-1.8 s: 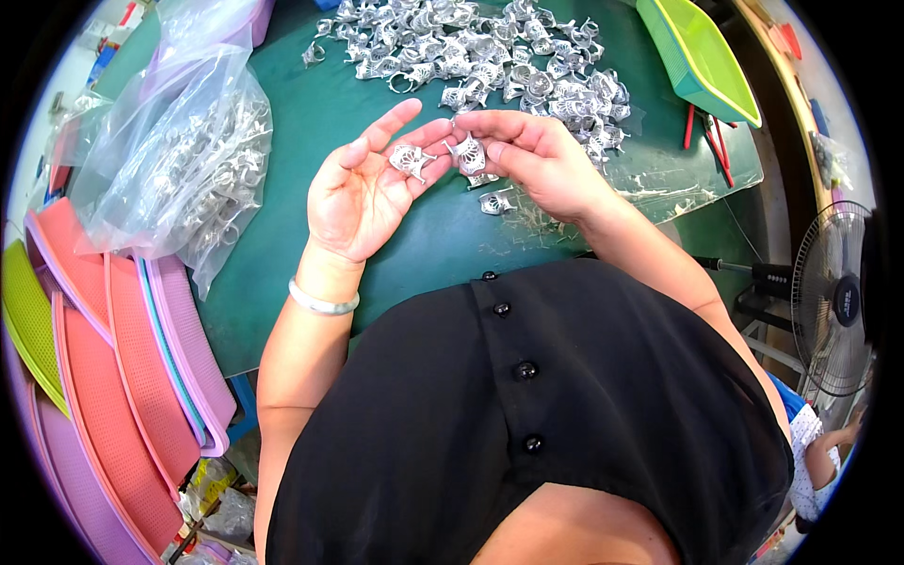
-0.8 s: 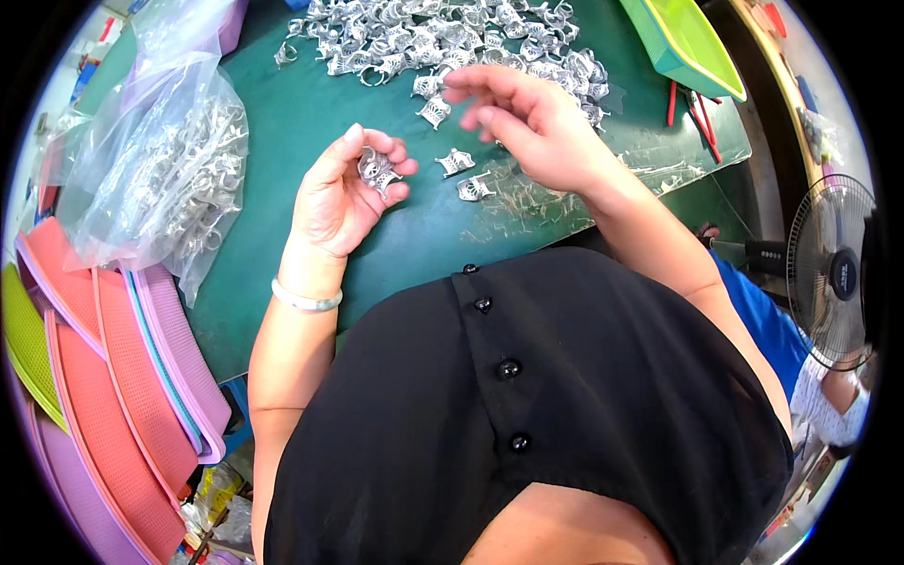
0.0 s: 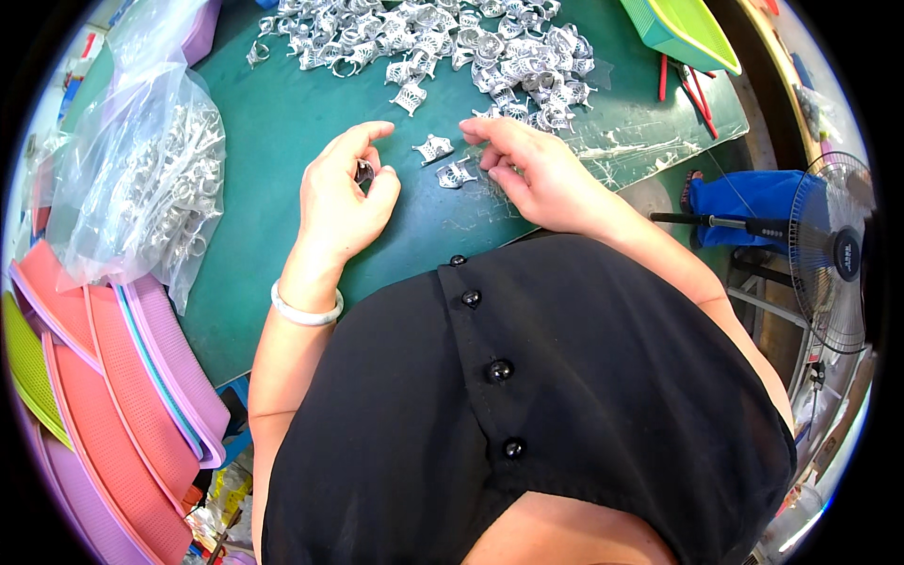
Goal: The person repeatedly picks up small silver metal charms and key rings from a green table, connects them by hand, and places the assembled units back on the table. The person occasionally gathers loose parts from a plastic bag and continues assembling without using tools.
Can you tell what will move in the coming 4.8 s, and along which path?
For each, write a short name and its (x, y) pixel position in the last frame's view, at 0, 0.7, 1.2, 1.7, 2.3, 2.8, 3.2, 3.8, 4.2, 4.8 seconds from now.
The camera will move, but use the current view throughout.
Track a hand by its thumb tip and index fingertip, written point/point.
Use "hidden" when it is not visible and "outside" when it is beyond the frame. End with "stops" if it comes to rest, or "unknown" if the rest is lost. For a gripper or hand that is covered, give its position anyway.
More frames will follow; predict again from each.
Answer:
silver ornate ring: (364, 172) hidden hidden (394, 161) (442, 142) (415, 169) (394, 191) (366, 231) (398, 235) (368, 233)
silver ornate ring: (453, 174) (453, 174) (453, 169) (410, 146) hidden hidden hidden hidden hidden hidden
silver ornate ring: hidden hidden (491, 120) (491, 120) (491, 120) (476, 138) (432, 158) stops
silver ornate ring: hidden hidden hidden (526, 137) (512, 158) (512, 158) (512, 158) (463, 187) (413, 219) (389, 207)
left hand: (385, 169)/(388, 132) (438, 209)/(425, 131) (455, 188)/(441, 149) (387, 129)/(411, 115) (471, 144)/(469, 114) (450, 149)/(453, 143) (409, 187)/(413, 174) (381, 190)/(391, 182) (348, 163)/(417, 161) (324, 181)/(378, 170)
right hand: (495, 170)/(464, 127) (488, 181)/(457, 130) (520, 132)/(502, 103) (547, 135)/(537, 112) (545, 156)/(539, 144) (536, 129)/(523, 96) (517, 132)/(499, 102) (505, 181)/(491, 146) (443, 226)/(403, 192) (423, 119)/(405, 87)

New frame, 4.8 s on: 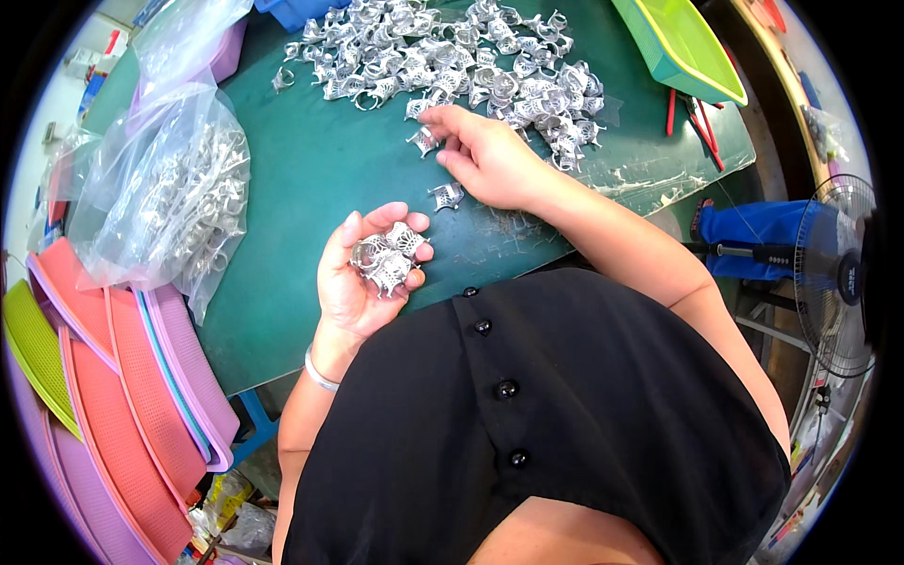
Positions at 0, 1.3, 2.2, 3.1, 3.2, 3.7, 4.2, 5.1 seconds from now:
silver ornate ring: (384, 263) (75, 197) hidden hidden hidden hidden hidden hidden
silver ornate ring: hidden hidden (391, 148) (360, 175) (351, 182) (344, 219) (342, 234) hidden
silver ornate ring: hidden hidden hidden (436, 187) (450, 185) (449, 190) (454, 201) (433, 206)
silver ornate ring: hidden hidden hidden (406, 166) (418, 167) (425, 164) stops
left hand: (345, 212)/(396, 204) (47, 176)/(60, 173) (363, 157)/(380, 125) (352, 188)/(358, 143) (343, 192)/(350, 145) (329, 250)/(313, 183) (338, 248)/(345, 193) (427, 225)/(426, 205)
right hand: (440, 155)/(424, 122) (119, 54)/(112, 41) (442, 149)/(417, 110) (449, 182)/(404, 165) (462, 179)/(418, 161) (469, 184)/(434, 142) (475, 191)/(445, 151) (470, 219)/(434, 178)

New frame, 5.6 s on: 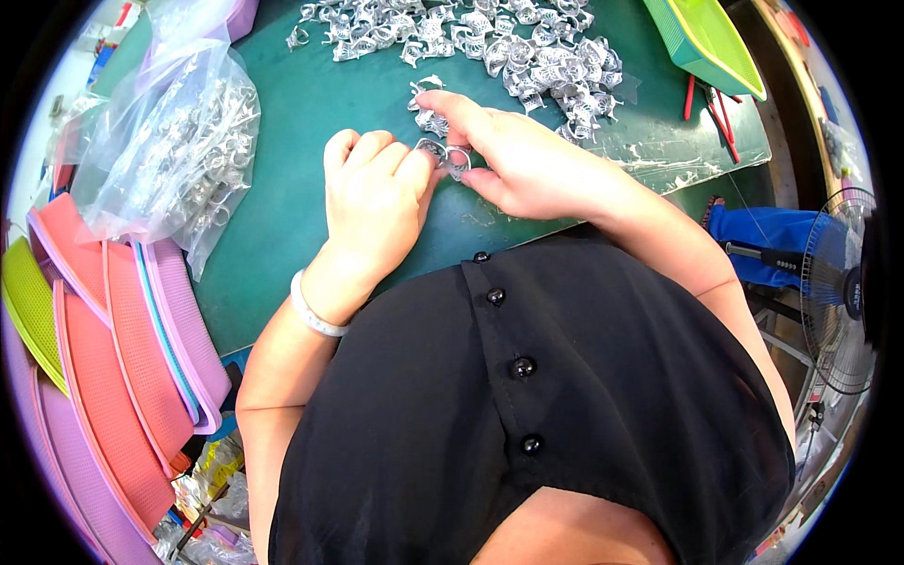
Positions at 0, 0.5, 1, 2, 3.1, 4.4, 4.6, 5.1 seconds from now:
silver ornate ring: (373, 183) (373, 183) (373, 183) (395, 208) hidden hidden hidden hidden
silver ornate ring: (431, 153) (429, 188) (418, 198) (418, 198) (456, 194) (463, 197) (464, 197) (455, 205)
silver ornate ring: (456, 161) (465, 176) (482, 171) (482, 171) (482, 171) (482, 171) (487, 179) (471, 189)
silver ornate ring: hidden hidden (496, 157) (499, 154) (505, 147) (512, 166) (506, 167) (482, 148)
left hand: (439, 170)/(425, 169) (423, 195)/(421, 186) (354, 239)/(325, 158) (425, 236)/(412, 159) (456, 206)/(469, 146) (468, 207)/(474, 167) (472, 208)/(476, 157) (467, 208)/(477, 153)
right hand: (471, 169)/(423, 104) (482, 182)/(429, 145) (521, 176)/(491, 125) (526, 188)/(513, 174) (524, 151)/(509, 129) (526, 183)/(525, 169) (520, 184)/(519, 172) (491, 183)/(484, 176)

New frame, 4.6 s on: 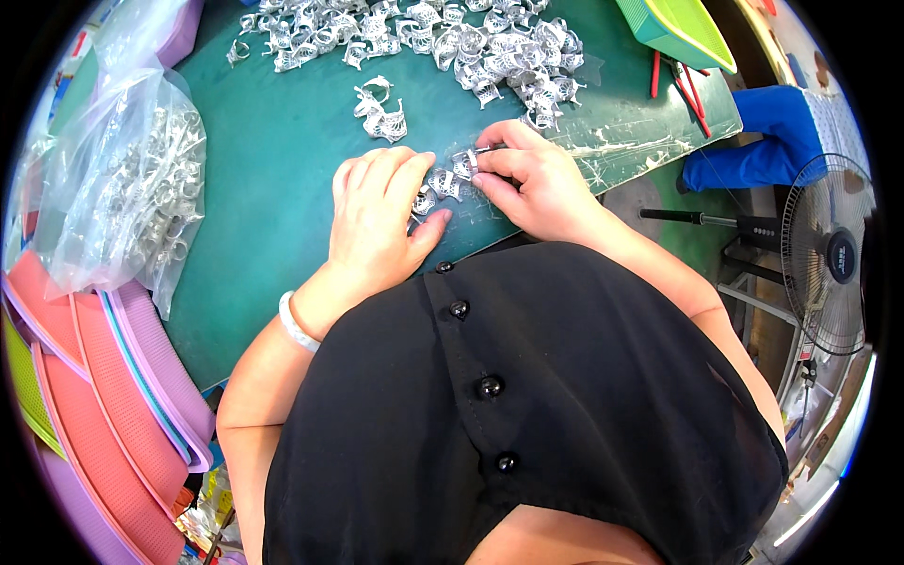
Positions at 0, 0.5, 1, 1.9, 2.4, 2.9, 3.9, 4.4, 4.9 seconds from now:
silver ornate ring: (422, 202) (414, 213) (383, 198) (385, 199) (389, 201) (386, 200) (375, 199) (372, 200) (369, 209)
silver ornate ring: (444, 184) (427, 197) hidden hidden hidden hidden hidden hidden hidden
silver ornate ring: (465, 165) (438, 149) (409, 132) (426, 145) stops
silver ornate ring: (390, 126) (390, 126) (390, 126) (391, 133) (394, 151) (390, 154) (376, 157) (368, 158) (369, 162)
silver ornate ring: (367, 109) (367, 109) (367, 109) (367, 109) (367, 109) (367, 98) (384, 116) (380, 120) (376, 138)
left hand: (433, 213)/(431, 159) (427, 214)/(432, 156) (390, 203)/(388, 176) (394, 207)/(393, 181) (394, 213)/(396, 184) (391, 209)/(391, 182) (378, 209)/(375, 183) (374, 212)/(373, 185) (371, 219)/(374, 192)
right hand: (481, 182)/(479, 169) (449, 185)/(442, 178) (423, 146)/(422, 132) (441, 162)/(418, 110) (432, 147)/(409, 96) (383, 95)/(382, 84) (410, 96)/(392, 81) (403, 112)/(378, 99) (396, 134)/(372, 122)

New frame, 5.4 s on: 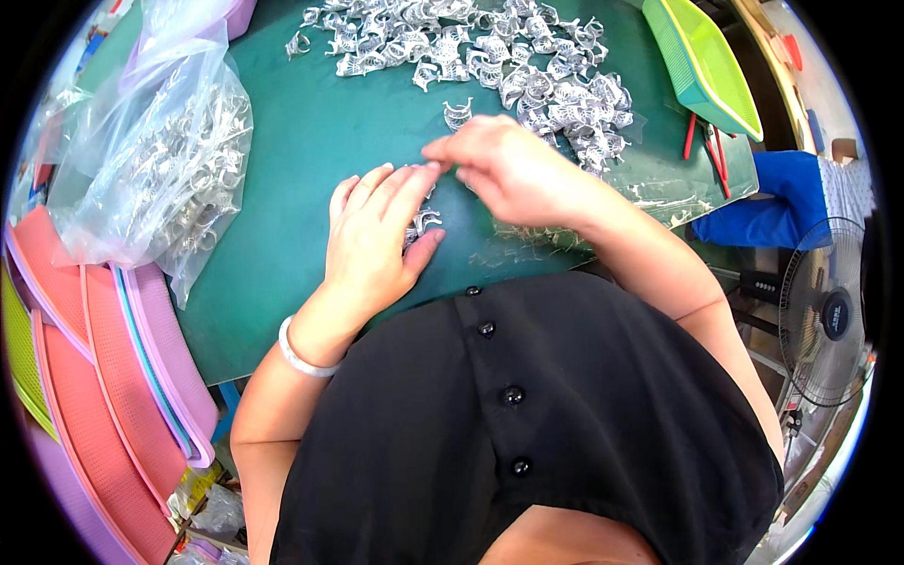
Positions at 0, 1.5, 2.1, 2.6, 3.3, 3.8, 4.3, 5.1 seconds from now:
silver ornate ring: (422, 223) (336, 182) (322, 182) (117, 200) hidden hidden hidden hidden
silver ornate ring: (482, 180) (482, 180) (482, 180) (482, 180) (482, 180) (482, 180) (472, 179) (471, 160)
silver ornate ring: (458, 114) (469, 95) hidden hidden hidden hidden hidden hidden
left hand: (427, 234)/(430, 176) (363, 177)/(347, 155) (339, 174)/(341, 154) (107, 208)/(122, 143) unknown
right hand: (464, 168)/(431, 152) (486, 101)/(475, 75) (410, 84)/(429, 75) (433, 108)/(421, 81) (119, 92)/(101, 72) (407, 118)/(367, 81) (483, 194)/(471, 141) (483, 183)/(481, 121)

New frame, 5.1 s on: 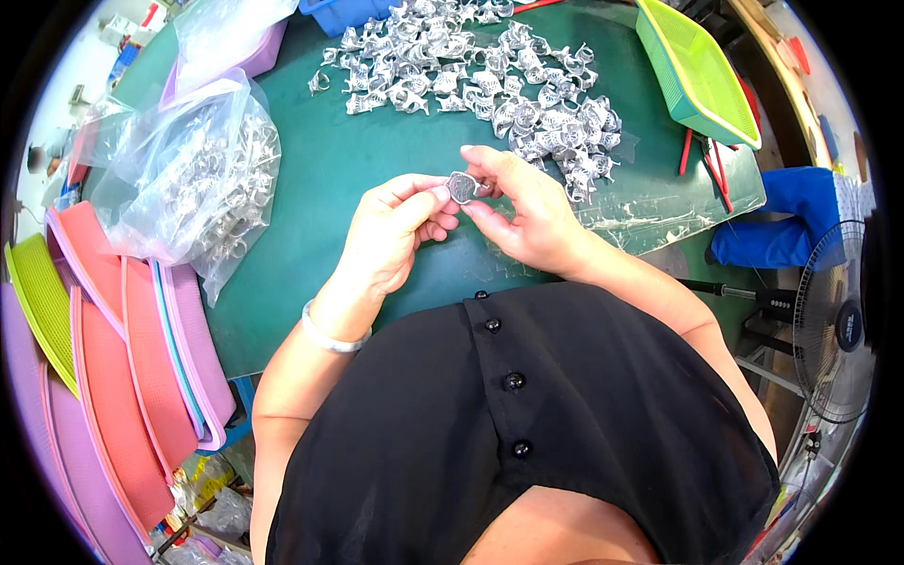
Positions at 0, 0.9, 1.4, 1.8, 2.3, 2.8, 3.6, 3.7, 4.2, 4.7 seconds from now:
silver ornate ring: (462, 186) outside hidden hidden hidden hidden hidden hidden hidden hidden
bunch of silver rings: hidden hidden (374, 105) (382, 193) (362, 202) (350, 204) (338, 205) stops
bunch of silver rings: hidden hidden (406, 82) (442, 147) (402, 199) (404, 204) (404, 213) (401, 225) (414, 278) hidden
silver ornate ring: hidden hidden hidden hidden (379, 162) (379, 162) (379, 162) (379, 162) (379, 162) (372, 183)
left hand: (440, 187)/(452, 184) (422, 158)/(431, 153) (368, 123)/(353, 77) (379, 223)/(389, 186) (369, 228)/(378, 177) (353, 221)/(365, 176) (386, 251)/(378, 232) (395, 253)/(382, 223) (425, 290)/(426, 242) (406, 281)/(412, 268)
right hand: (474, 207)/(466, 152) outside (399, 106)/(382, 56) (474, 147)/(447, 120) (425, 220)/(420, 184) (430, 236)/(428, 224) (427, 242)/(400, 197) (425, 250)/(400, 214) (419, 170)/(396, 153) (380, 182)/(371, 170)

